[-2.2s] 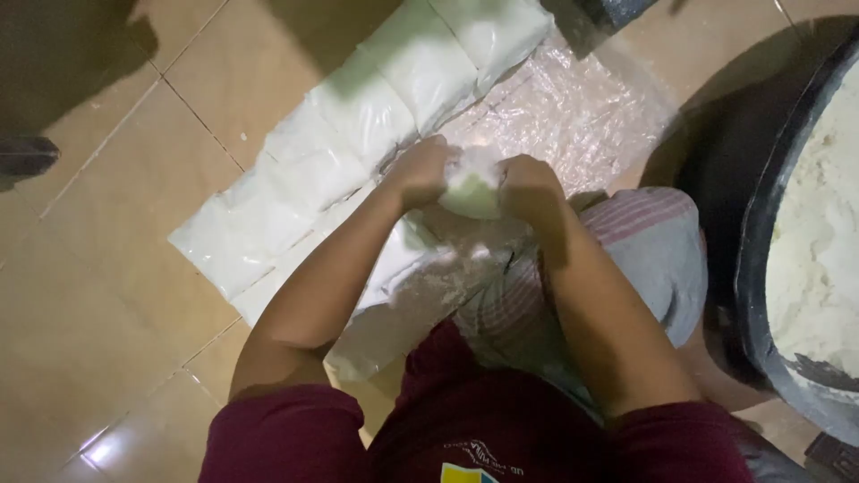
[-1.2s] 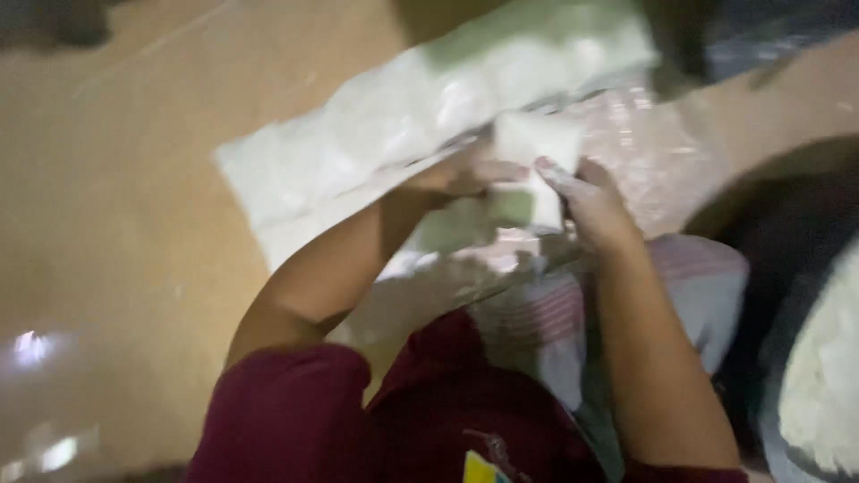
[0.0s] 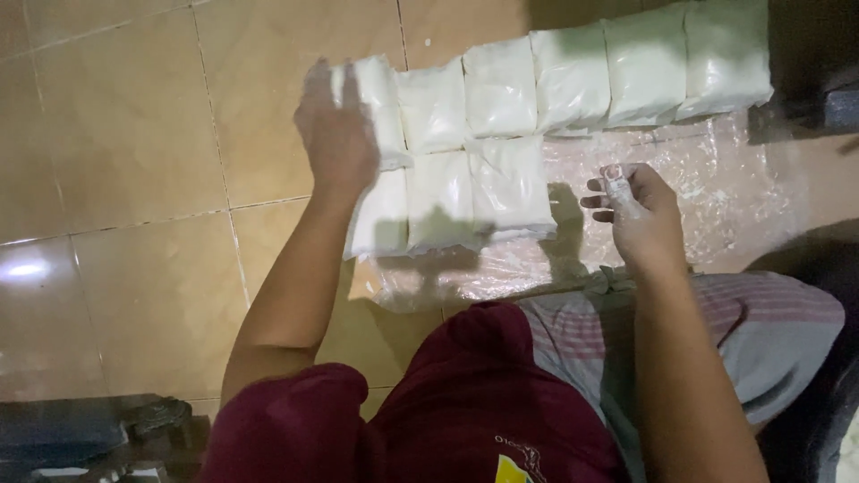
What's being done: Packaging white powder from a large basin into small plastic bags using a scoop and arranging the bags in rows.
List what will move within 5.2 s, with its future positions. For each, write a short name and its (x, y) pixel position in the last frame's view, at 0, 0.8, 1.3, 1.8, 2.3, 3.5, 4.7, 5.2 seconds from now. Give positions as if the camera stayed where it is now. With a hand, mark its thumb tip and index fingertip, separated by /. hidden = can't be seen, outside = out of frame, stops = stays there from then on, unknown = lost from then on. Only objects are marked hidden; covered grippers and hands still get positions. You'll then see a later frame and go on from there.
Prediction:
left hand: (366, 110)/(351, 64) (677, 148)/(687, 66) outside outside outside outside outside outside
right hand: (610, 175)/(601, 181) outside outside outside outside outside outside outside

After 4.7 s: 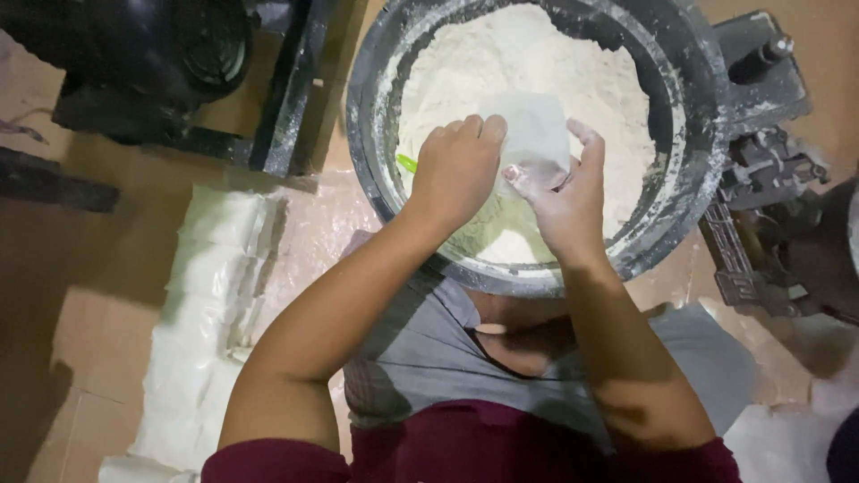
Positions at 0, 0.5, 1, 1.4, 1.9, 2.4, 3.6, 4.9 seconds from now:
small clear plastic bag: (526, 137) (507, 156) (526, 169) (595, 152) (647, 144) (645, 149) (568, 126) (590, 130)
green plastic scoop: (408, 164) (408, 164) (408, 164) (457, 187) (459, 152) (495, 151) hidden (483, 135)
left hand: (496, 145)/(492, 140) (494, 149)/(490, 133) (493, 156)/(496, 151) (447, 156)/(431, 154) (415, 150)/(422, 144) (480, 165)/(482, 160) (535, 141)/(531, 149) (454, 127)/(454, 131)
right hand: (509, 160)/(565, 125) (540, 177)/(548, 165) (544, 150)/(555, 150) (626, 137)/(633, 132) (691, 130)/(706, 123) (685, 139)/(695, 143) (572, 120)/(569, 135) (624, 77)/(630, 101)

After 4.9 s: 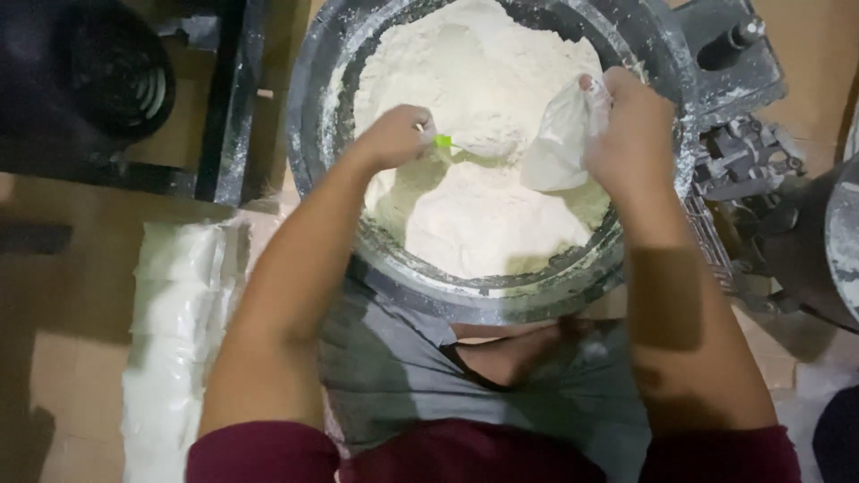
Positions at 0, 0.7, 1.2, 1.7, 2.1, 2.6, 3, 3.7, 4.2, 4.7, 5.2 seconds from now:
small clear plastic bag: (562, 138) (549, 155) (548, 151) (557, 141) (547, 148) (543, 148) (532, 168) (530, 167) (534, 149) (534, 163) (519, 174)
green plastic scoop: (456, 145) (520, 128) (548, 126) (441, 166) (444, 223) (439, 178) (516, 140) (466, 155) (444, 225) (449, 232) (478, 147)
left hand: (426, 138)/(427, 142) (479, 117)/(473, 114) (502, 151)/(499, 146) (394, 172)/(398, 166) (415, 216)/(433, 218) (363, 175)/(378, 174) (470, 119)/(462, 111) (377, 181)/(375, 169) (412, 225)/(417, 218) (396, 216)/(398, 218) (421, 126)/(413, 118)
right hand: (592, 84)/(600, 107) (580, 109)/(572, 108) (580, 91)/(580, 104) (599, 81)/(591, 78) (586, 93)/(575, 95) (564, 105)/(559, 107) (553, 111)/(544, 117) (555, 133)/(555, 124) (573, 102)/(568, 100) (567, 118)/(556, 114) (549, 138)/(535, 118)

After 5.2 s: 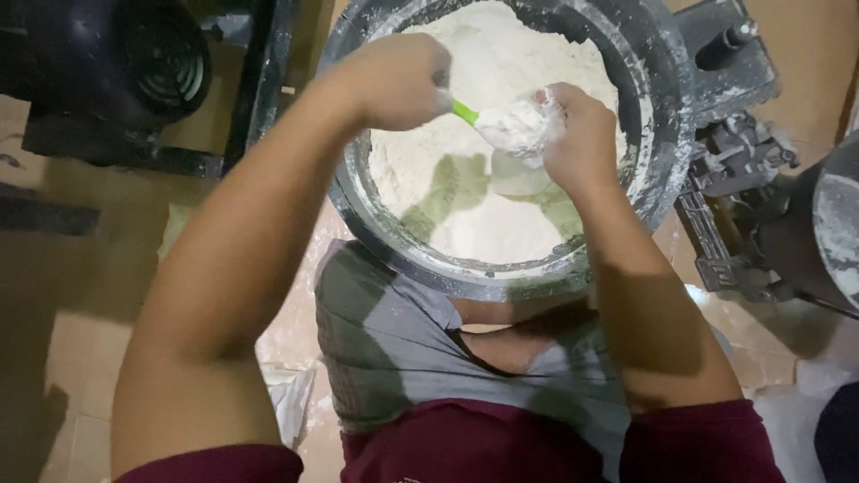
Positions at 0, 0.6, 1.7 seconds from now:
small clear plastic bag: (523, 154) (532, 146) (552, 114)
green plastic scoop: (483, 121) (535, 118) (434, 191)
left hand: (431, 102)/(425, 97) (487, 146)/(475, 141) (515, 75)/(516, 69)
right hand: (553, 120)/(540, 101) (567, 104)/(559, 98) (610, 110)/(602, 102)

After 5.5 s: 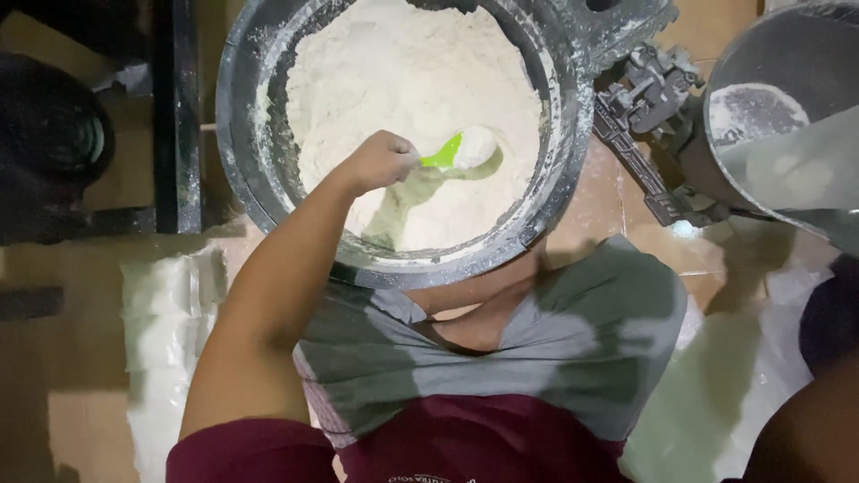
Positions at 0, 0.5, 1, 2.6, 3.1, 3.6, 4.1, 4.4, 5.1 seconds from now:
small clear plastic bag: hidden (831, 173) (857, 175) (803, 115) (501, 184) (205, 251) (208, 361) (221, 357) (269, 356)
green plastic scoop: (452, 152) (479, 110) outside (431, 128) (385, 181) (356, 213) stops
left hand: (414, 164)/(412, 175) (421, 121)/(422, 136) (782, 86)/(747, 83) (398, 145)/(389, 149) (363, 192)/(362, 184) (190, 314)/(155, 301) (214, 381)/(205, 369) (211, 387)/(202, 372) (248, 366)/(231, 356)

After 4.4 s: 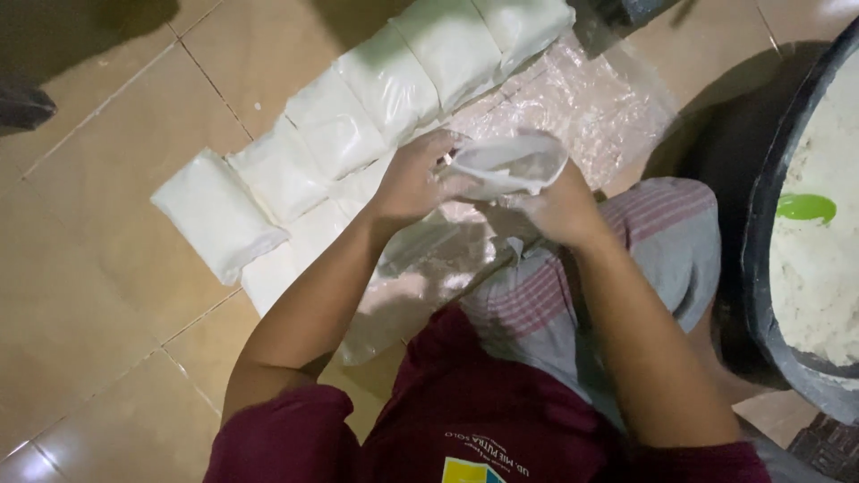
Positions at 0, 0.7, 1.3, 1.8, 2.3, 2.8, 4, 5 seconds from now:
small clear plastic bag: (502, 166) (482, 179) (474, 196) (467, 202) (461, 209) (444, 182) hidden hidden
green plastic scoop: (804, 207) (804, 207) (804, 207) (804, 207) (804, 207) (804, 207) (813, 183) (835, 269)
left hand: (473, 184)/(469, 154) (460, 164)/(451, 133) (476, 202)/(444, 165) (465, 206)/(455, 182) (451, 155)/(448, 162) (460, 200)/(453, 150) (761, 151)/(749, 147) (777, 222)/(790, 210)
right hand: (508, 200)/(533, 133) (511, 172)/(511, 161) (502, 194)/(472, 185) (479, 157)/(481, 194) (471, 195)/(472, 192) (467, 197)/(471, 184) outside outside

